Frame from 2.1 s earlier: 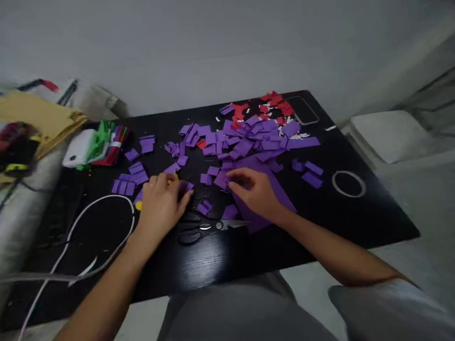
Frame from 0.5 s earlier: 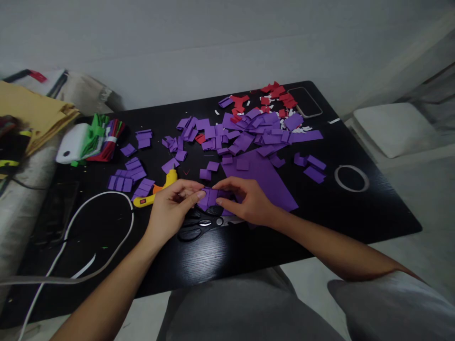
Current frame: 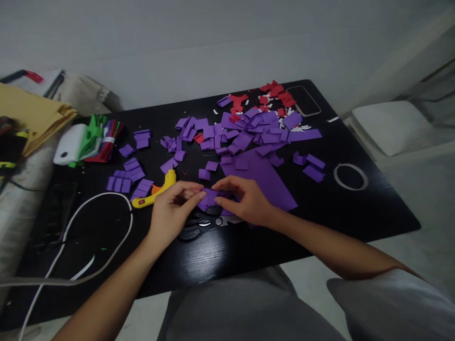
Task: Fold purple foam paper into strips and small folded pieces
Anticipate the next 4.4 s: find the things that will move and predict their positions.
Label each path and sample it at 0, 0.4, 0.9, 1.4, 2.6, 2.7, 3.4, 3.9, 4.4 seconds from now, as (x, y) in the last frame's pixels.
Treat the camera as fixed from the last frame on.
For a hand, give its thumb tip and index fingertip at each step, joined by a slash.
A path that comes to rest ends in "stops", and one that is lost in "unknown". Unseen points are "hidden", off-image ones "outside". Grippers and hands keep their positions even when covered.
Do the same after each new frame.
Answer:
left hand: (206, 193)/(202, 189) (207, 195)/(204, 187) (209, 198)/(208, 195) (211, 199)/(208, 200) (210, 205)/(205, 210) (211, 203)/(205, 207) (213, 198)/(207, 204) (214, 198)/(206, 211) (211, 195)/(209, 203)
right hand: (215, 200)/(213, 190) (214, 197)/(215, 189) (213, 196)/(211, 192) (213, 197)/(215, 193) (210, 204)/(210, 198) (211, 202)/(211, 197) (211, 201)/(217, 195) stops

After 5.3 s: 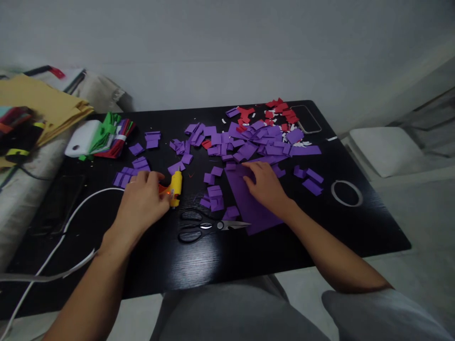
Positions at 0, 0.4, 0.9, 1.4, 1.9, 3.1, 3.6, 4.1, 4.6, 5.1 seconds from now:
yellow hot glue gun: (173, 189) (171, 187) (162, 179) (183, 201) (166, 179) (183, 186) (182, 186) (184, 186) (186, 187) (181, 188)
folded purple foam strip: (215, 193) (215, 193) (215, 193) (215, 193) (215, 193) (214, 198) (209, 203) (212, 196) (212, 199) (222, 185)
small folded purple foam piece: (243, 170) (241, 174) (233, 178) (222, 183) hidden hidden hidden hidden hidden hidden
left hand: (167, 190)/(166, 180) (165, 198)/(166, 187) (178, 188)/(176, 185) (193, 211)/(202, 206) (187, 183)/(180, 184) (207, 199)/(192, 197) (207, 202)/(193, 197) (208, 201)/(194, 197) (208, 199)/(194, 198) (194, 193)/(188, 194)
right hand: (247, 176)/(241, 165) (240, 176)/(237, 173) (216, 209)/(224, 199) (217, 197)/(217, 188) (241, 168)/(252, 150) (212, 211)/(211, 184) (211, 210)/(211, 198) (213, 202)/(216, 201) (211, 205)/(214, 204) (222, 188)/(224, 192)

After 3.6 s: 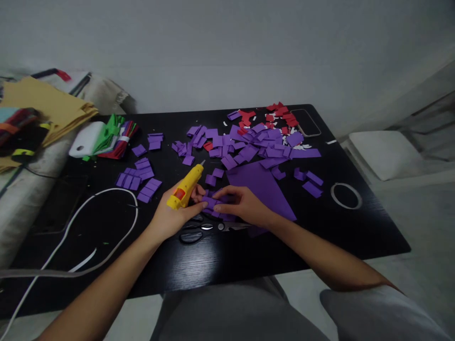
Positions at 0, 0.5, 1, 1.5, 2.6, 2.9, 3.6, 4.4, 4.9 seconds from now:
yellow hot glue gun: (185, 187) (188, 187) (189, 187) (185, 188) (200, 198) (201, 197) (204, 199) (202, 199) (199, 197)
folded purple foam strip: (211, 204) (214, 197) (214, 200) (224, 187) stops
left hand: (209, 203)/(195, 197) (210, 202)/(196, 198) (210, 200)/(196, 199) (196, 193)/(190, 195) (205, 202)/(187, 210) (206, 201)/(191, 210) (208, 205)/(189, 212) (206, 203)/(188, 211) (204, 201)/(197, 201)
right hand: (213, 211)/(213, 199) (214, 203)/(218, 202) (213, 205)/(216, 205) (224, 189)/(225, 193) (226, 188)/(227, 192) (226, 187)/(228, 191) (228, 189)/(228, 195) (229, 194)/(225, 198) (229, 193)/(226, 196)

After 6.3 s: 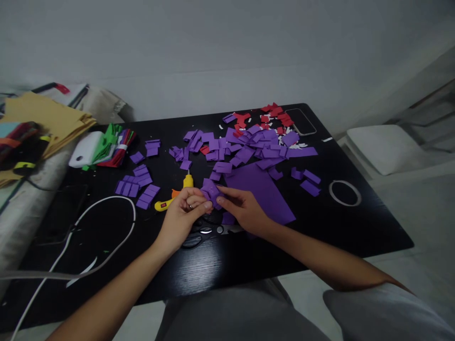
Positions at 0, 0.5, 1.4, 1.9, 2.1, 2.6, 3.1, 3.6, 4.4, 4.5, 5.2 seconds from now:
folded purple foam strip: (211, 192) (209, 195) (213, 197) (215, 208) (215, 208) (215, 209) (217, 211) (216, 205) (209, 204) (209, 206) (211, 209)
small purple foam rectangle: hidden (230, 180) (229, 182) (219, 197) (218, 197) (218, 198) (218, 199) (218, 200) (222, 206) (223, 206) (225, 207)
left hand: (213, 203)/(204, 197) (208, 203)/(202, 192) (208, 204)/(206, 193) (213, 208)/(212, 199) (212, 207)/(211, 201) (213, 208)/(212, 201) (213, 207)/(212, 201) (216, 205)/(213, 197) (212, 207)/(209, 191) (214, 210)/(213, 196) (217, 222)/(216, 199)
right hand: (215, 201)/(209, 187) (229, 185)/(230, 171) (230, 185)/(236, 174) (222, 196)/(220, 190) (222, 197)/(219, 190) (222, 197)/(218, 191) (218, 204)/(218, 191) (216, 207)/(216, 197) (217, 210)/(217, 196) (218, 208)/(219, 195) (217, 212)/(219, 200)

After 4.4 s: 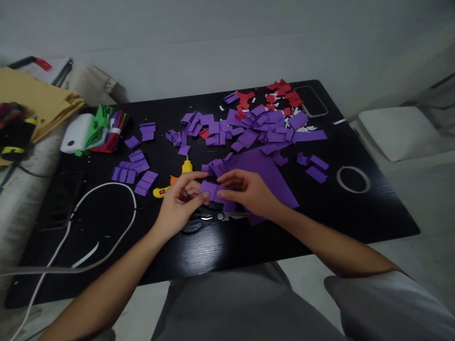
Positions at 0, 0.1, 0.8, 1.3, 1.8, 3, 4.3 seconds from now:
left hand: (212, 194)/(208, 177) (214, 197)/(213, 182) (217, 209)/(216, 185) (213, 197)/(214, 185) (214, 195)/(212, 195) (216, 197)/(213, 194) (218, 201)/(213, 205)

